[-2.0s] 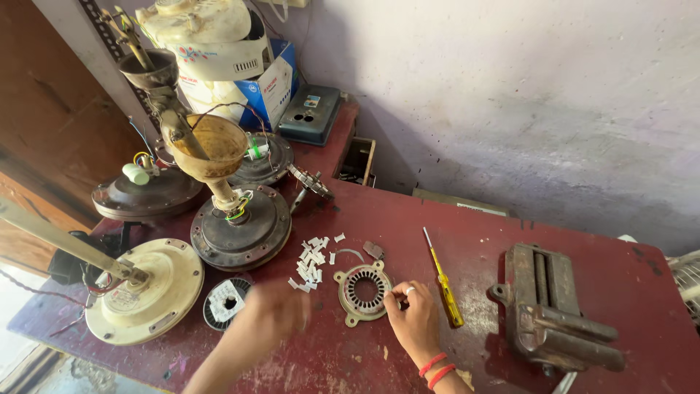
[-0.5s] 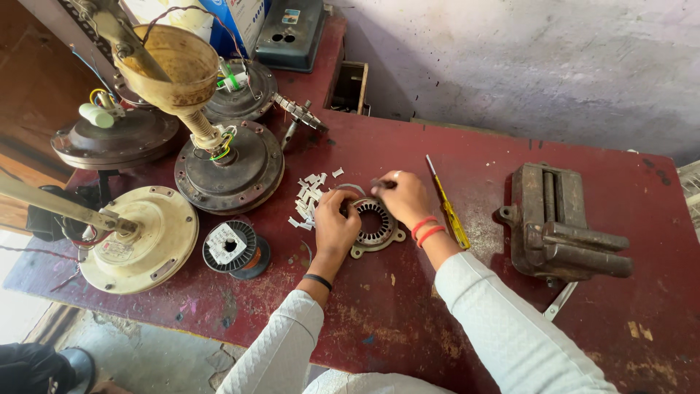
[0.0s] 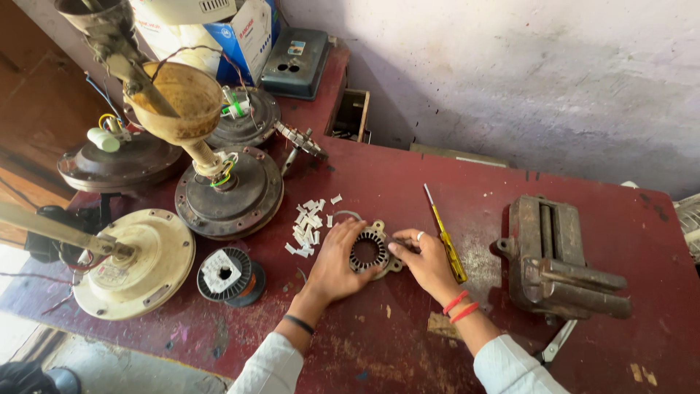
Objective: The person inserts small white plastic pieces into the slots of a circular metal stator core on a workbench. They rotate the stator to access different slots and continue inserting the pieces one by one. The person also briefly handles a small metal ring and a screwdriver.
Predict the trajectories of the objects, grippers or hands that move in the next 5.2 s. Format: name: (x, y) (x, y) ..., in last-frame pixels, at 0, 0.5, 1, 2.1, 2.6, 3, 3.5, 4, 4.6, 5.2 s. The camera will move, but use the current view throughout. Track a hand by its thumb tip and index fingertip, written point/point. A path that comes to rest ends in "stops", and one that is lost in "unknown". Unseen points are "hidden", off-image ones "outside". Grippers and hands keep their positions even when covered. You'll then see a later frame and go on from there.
small brown folded sandpaper piece: (406, 245) (397, 247) (397, 249) hidden hidden (400, 255) (398, 259) (391, 252) (391, 253) hidden
right hand: (391, 244)/(392, 241) (385, 245)/(393, 250) (386, 248)/(393, 257) (382, 261)/(383, 248) (383, 257)/(384, 246) (385, 255)/(392, 246) (379, 255)/(385, 248) (381, 250)/(385, 253) stops

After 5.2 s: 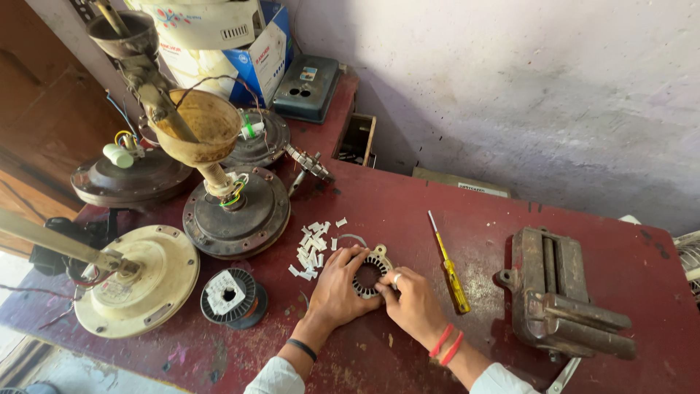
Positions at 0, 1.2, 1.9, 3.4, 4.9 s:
circular slotted metal stator core: (370, 275) (371, 272) (373, 283) (374, 285) (374, 250)
small brown folded sandpaper piece: hidden (402, 266) (411, 287) (404, 283) (398, 255)
left hand: (381, 297)/(366, 248) (383, 299)/(365, 250) (385, 310)/(373, 243) (387, 310)/(373, 255) (383, 263)/(375, 227)
right hand: (382, 279)/(385, 280) (388, 273)/(391, 274) (394, 285)/(400, 283) (389, 274)/(394, 273) (386, 249)/(390, 244)

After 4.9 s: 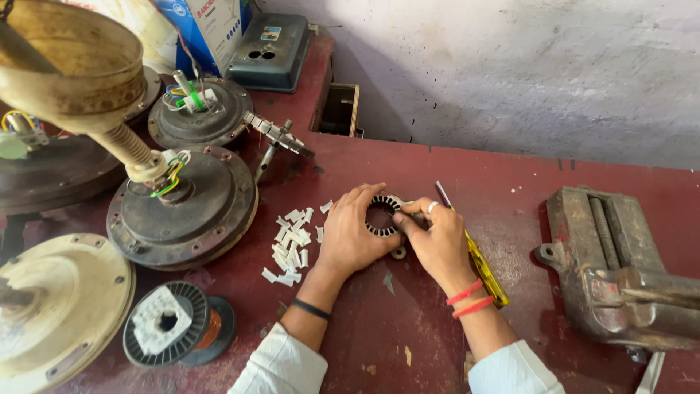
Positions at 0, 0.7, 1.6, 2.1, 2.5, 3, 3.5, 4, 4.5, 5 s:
left hand: (396, 232)/(381, 184) (397, 245)/(389, 191) (394, 240)/(391, 195) (391, 239)/(390, 192) (390, 239)/(390, 191) (392, 239)/(387, 183) (392, 239)/(387, 185) (391, 238)/(386, 188) (398, 242)/(388, 185) (395, 238)/(387, 192)
right hand: (399, 212)/(404, 206) (403, 218)/(407, 215) (404, 216)/(406, 216) (406, 214)/(409, 215) (403, 218)/(403, 219) (404, 216)/(403, 217) (404, 215)/(406, 217) (406, 215)/(405, 215) (422, 200)/(423, 200) (409, 221)/(404, 213)

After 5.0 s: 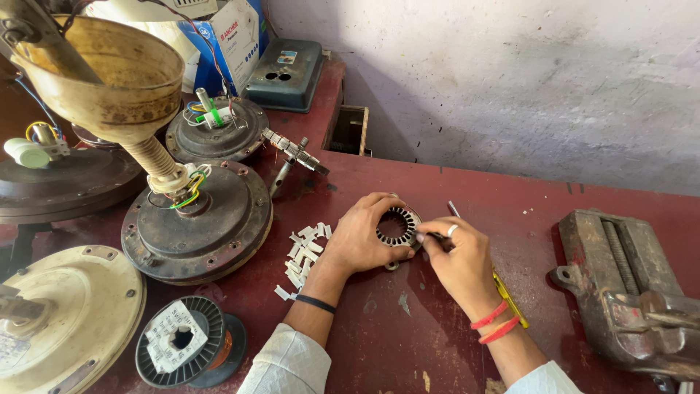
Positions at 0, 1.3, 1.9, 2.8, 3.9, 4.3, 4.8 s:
small brown folded sandpaper piece: (436, 239) (433, 244) (422, 250) (423, 247) (418, 246) (420, 241) (425, 240)

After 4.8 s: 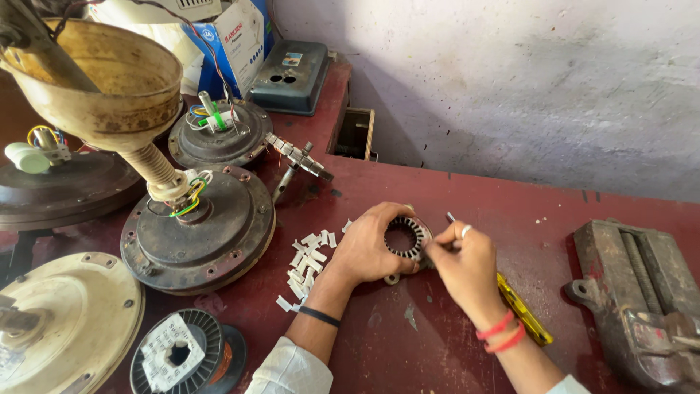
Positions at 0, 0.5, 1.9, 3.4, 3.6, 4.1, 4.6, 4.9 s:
small brown folded sandpaper piece: (432, 254) (434, 264) (443, 249) (444, 251) (440, 253) (437, 264) (436, 268) (440, 257)

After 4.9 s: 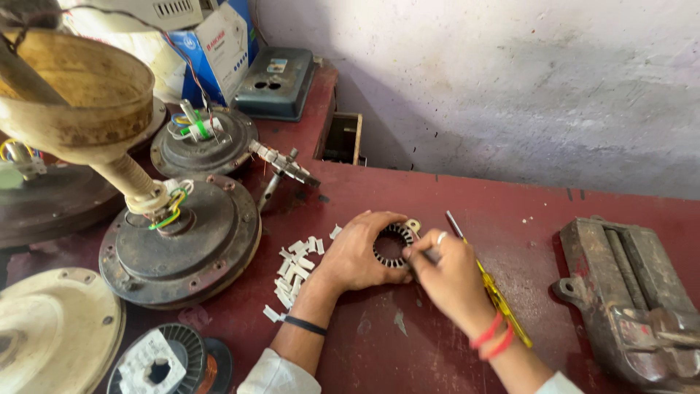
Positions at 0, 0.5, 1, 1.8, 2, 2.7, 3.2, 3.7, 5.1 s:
small brown folded sandpaper piece: (428, 256) (429, 259) (430, 262) (436, 249) (434, 264) (425, 272) (423, 272) (425, 272) (437, 244)
right hand: (408, 251)/(411, 255) (412, 251)/(416, 255) (413, 251)/(414, 255) (417, 248)/(420, 253) (420, 251)/(418, 254) (412, 253)/(416, 256) (413, 257)/(416, 257) (413, 255)/(417, 258) (421, 244)/(418, 245)

